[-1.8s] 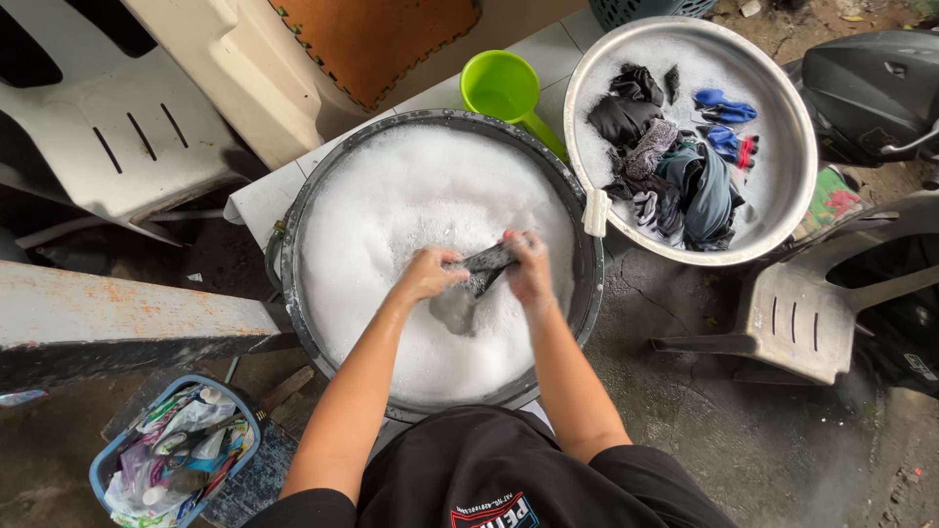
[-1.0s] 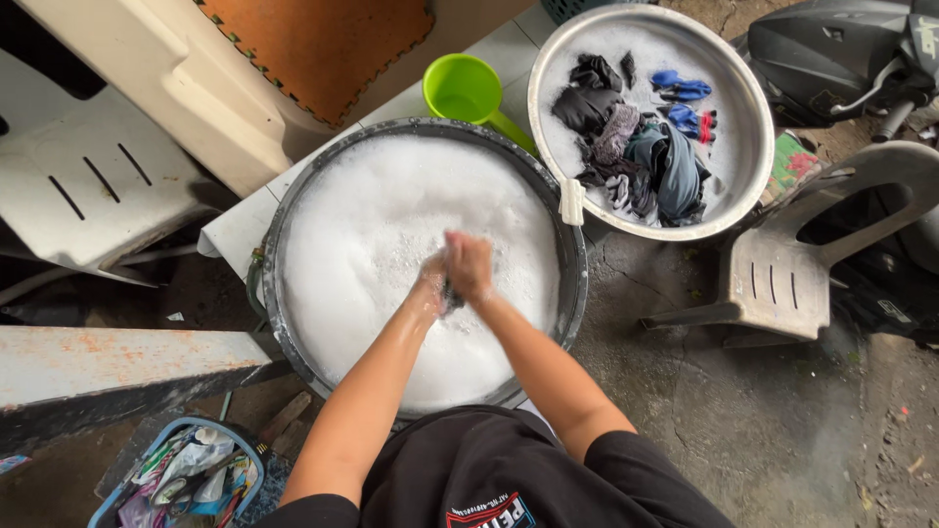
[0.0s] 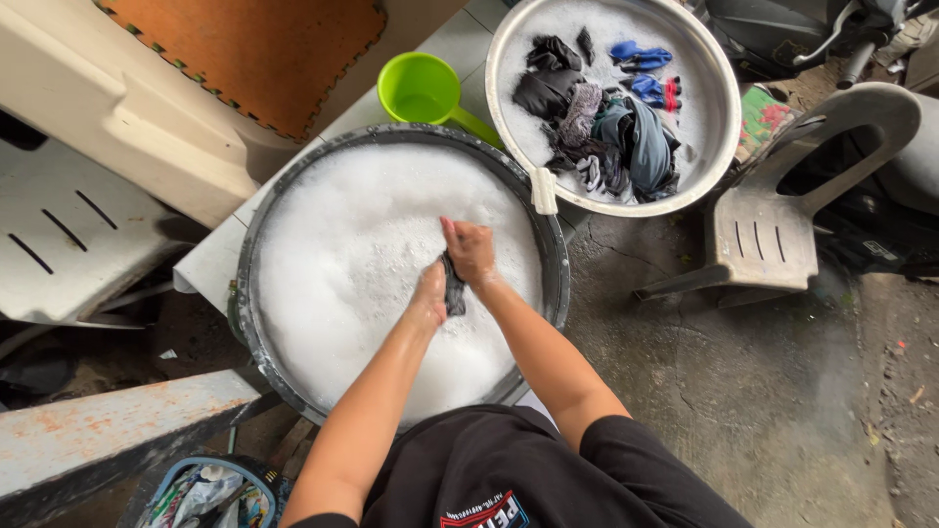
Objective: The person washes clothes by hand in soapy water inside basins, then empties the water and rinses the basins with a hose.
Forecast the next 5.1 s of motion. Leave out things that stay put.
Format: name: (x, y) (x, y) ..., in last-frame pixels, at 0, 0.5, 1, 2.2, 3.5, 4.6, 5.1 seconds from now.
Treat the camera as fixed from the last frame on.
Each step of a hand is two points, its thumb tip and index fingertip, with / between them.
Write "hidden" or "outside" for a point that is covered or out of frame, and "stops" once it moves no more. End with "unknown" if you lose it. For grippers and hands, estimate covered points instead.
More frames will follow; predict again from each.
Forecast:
small dark sock: (453, 287) (487, 270) (460, 270) (429, 295) (379, 291) (447, 293) (423, 264)
left hand: (448, 252)/(460, 254) (479, 268)/(489, 257) (449, 233)/(457, 256) (422, 282)/(428, 281) (370, 286)/(363, 279) (432, 267)/(444, 264) (406, 232)/(421, 243)
right hand: (440, 223)/(448, 248) (492, 228)/(490, 249) (453, 249)/(464, 261) (467, 262)/(442, 266) (397, 221)/(399, 228) (423, 244)/(420, 243) (429, 262)/(431, 270)

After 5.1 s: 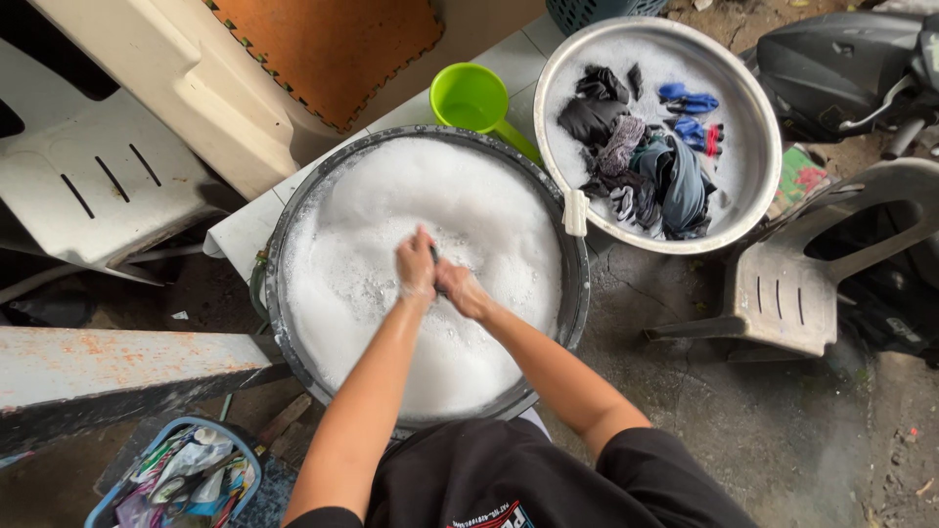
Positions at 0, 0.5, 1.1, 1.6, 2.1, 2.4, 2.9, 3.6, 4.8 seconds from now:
small dark sock: (434, 264) (454, 272) (427, 283) (438, 271) (447, 280) (444, 286) (462, 275) (463, 286) (432, 279)
left hand: (423, 231)/(435, 244) (422, 253)/(433, 247) (429, 277)/(414, 267) (438, 246)/(427, 261) (432, 248)/(448, 250) (436, 245)/(454, 257) (454, 243)/(458, 246) (451, 258)/(452, 241) (427, 279)/(420, 282)
right hand: (441, 263)/(441, 272) (472, 224)/(464, 244) (492, 272)/(479, 279) (449, 257)/(444, 262) (432, 238)/(439, 253) (428, 246)/(443, 267) (486, 241)/(478, 245) (464, 234)/(457, 246) (488, 235)/(475, 231)

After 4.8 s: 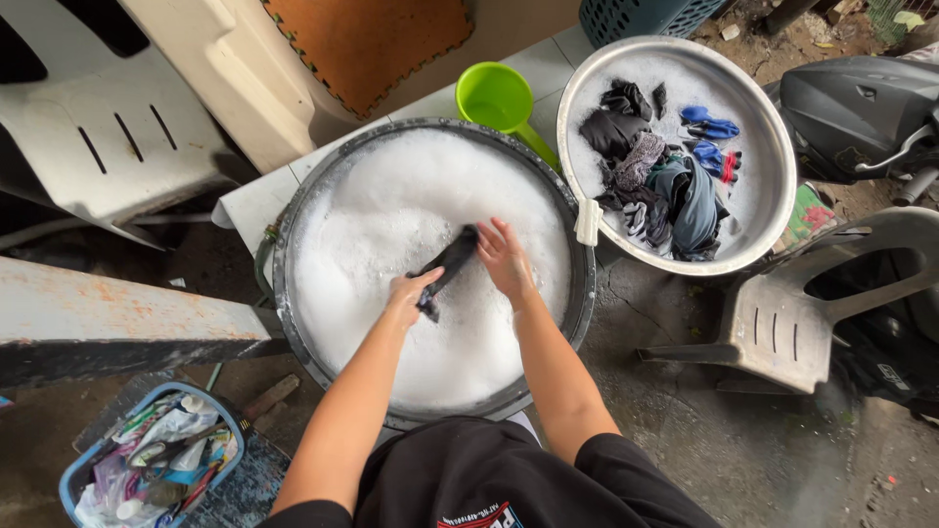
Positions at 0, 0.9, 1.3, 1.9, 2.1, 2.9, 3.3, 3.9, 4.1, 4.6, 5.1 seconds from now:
small dark sock: (446, 268) (458, 263) (456, 286) (458, 290) (459, 275) (458, 273) (452, 298) (452, 305) (459, 290) (451, 292) (484, 260)
left hand: (442, 268)/(433, 270) (456, 230)/(460, 232) (459, 245)/(457, 257) (461, 242)/(471, 258) (444, 241)/(458, 255) (456, 245)/(458, 245) (449, 248)/(455, 265) (452, 255)/(467, 265) (457, 256)/(469, 262) (448, 275)/(451, 273) (483, 233)/(485, 236)
right hand: (506, 231)/(493, 226) (470, 225)/(469, 235) (460, 225)/(466, 242) (464, 232)/(471, 251) (495, 235)/(486, 243) (470, 233)/(472, 262) (446, 240)/(453, 258) (440, 262)/(445, 280) (460, 234)/(474, 254) (503, 273)/(480, 278) (502, 211)/(492, 241)

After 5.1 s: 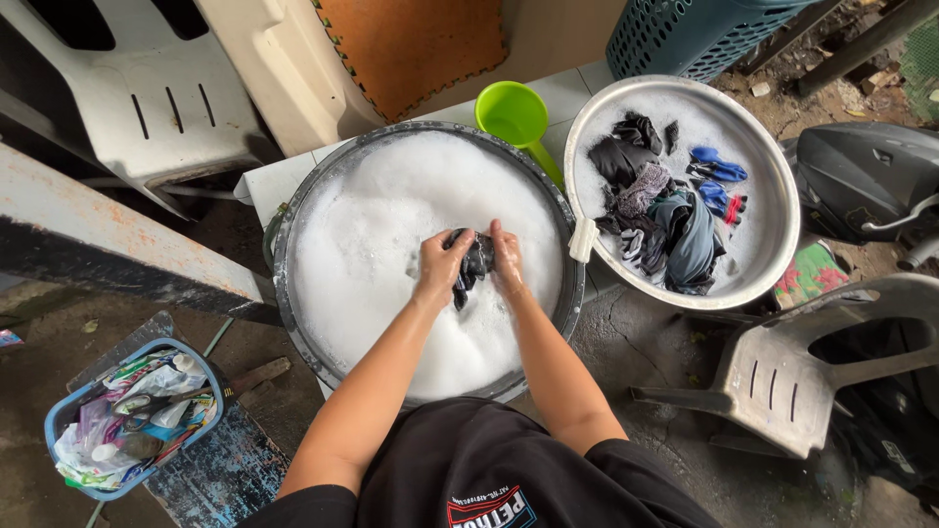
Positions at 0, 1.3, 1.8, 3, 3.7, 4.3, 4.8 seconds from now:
small dark sock: (471, 264) (461, 249) (450, 265) (449, 266) (453, 248) (449, 278) (422, 269)
left hand: (473, 237)/(475, 241) (447, 254)/(445, 246) (438, 229)/(453, 237) (438, 224)/(447, 252) (439, 219)/(452, 229) (436, 248)/(449, 254) (418, 237)/(419, 246)
right hand: (494, 220)/(483, 247) (490, 220)/(482, 220) (441, 245)/(442, 240) (439, 247)/(439, 252) (453, 276)/(451, 257) (439, 232)/(444, 248) (481, 252)/(463, 258)

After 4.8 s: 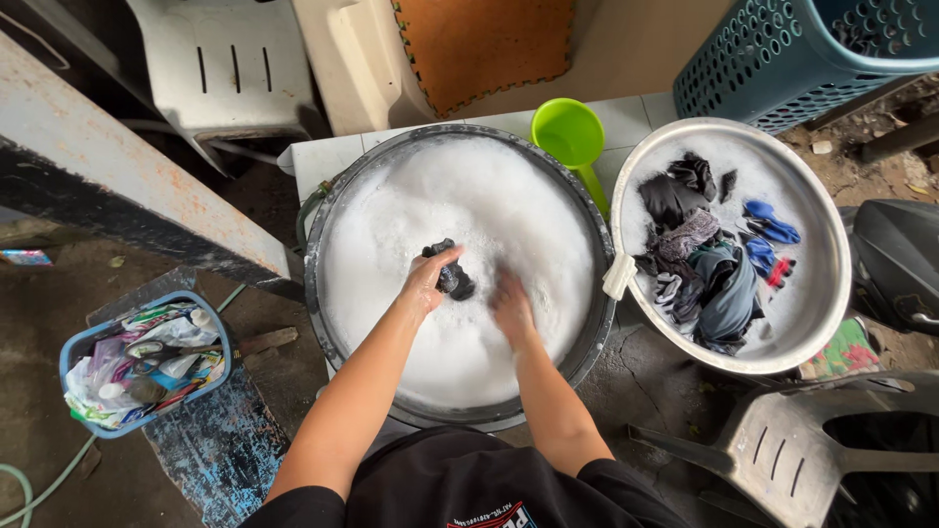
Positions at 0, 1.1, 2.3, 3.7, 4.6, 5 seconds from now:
small dark sock: (450, 273) (498, 275) (478, 268) (479, 293) (503, 298) (499, 290)
left hand: (453, 241)/(452, 249) (490, 241)/(502, 257) (470, 249)/(471, 239) (509, 294)/(503, 284) (523, 288)/(527, 283) (524, 272)/(516, 275)
right hand: (512, 267)/(492, 268) (490, 260)/(496, 268) (496, 241)/(483, 244) (499, 263)/(477, 260) (508, 265)/(494, 265) (498, 261)/(493, 265)

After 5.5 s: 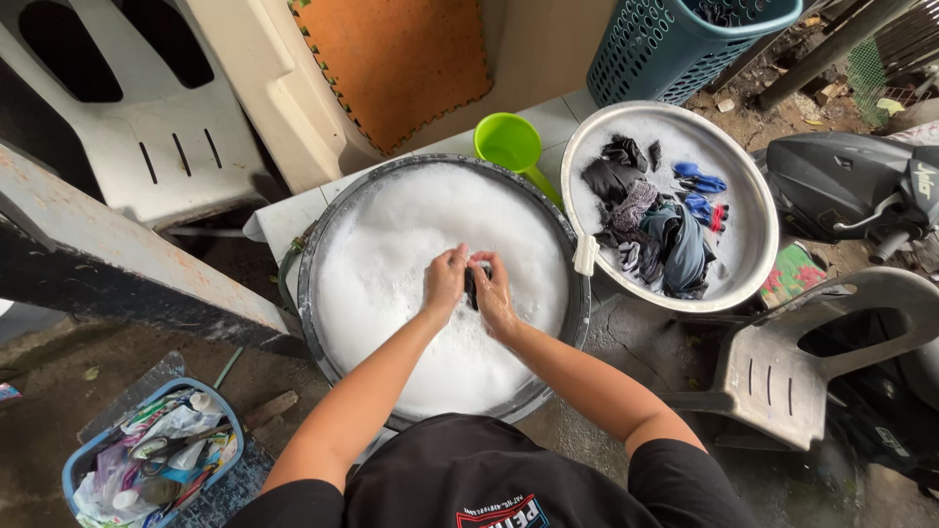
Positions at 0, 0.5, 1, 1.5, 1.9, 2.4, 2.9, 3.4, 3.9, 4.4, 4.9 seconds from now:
small dark sock: (474, 280) (469, 267) (459, 270) (461, 283) (453, 284) (462, 292) (460, 295) (463, 283) (429, 284) (476, 276) (496, 265)
left hand: (465, 249)/(465, 264) (458, 248)/(464, 264) (454, 263)/(452, 258) (443, 265)/(449, 265) (436, 271)/(431, 259) (451, 287)/(445, 270) (438, 295)/(450, 281) (452, 291)/(460, 290) (430, 287)/(429, 289) (480, 285)/(478, 281) (492, 249)/(494, 252)
right hand: (471, 262)/(472, 260) (461, 289)/(469, 269) (471, 269)/(461, 272) (473, 279)/(474, 270) (456, 286)/(459, 277) (460, 294)/(456, 286) (473, 278)/(462, 292) (497, 266)/(496, 269) (496, 305)/(487, 301) (492, 259)/(469, 265) (527, 253)/(515, 245)

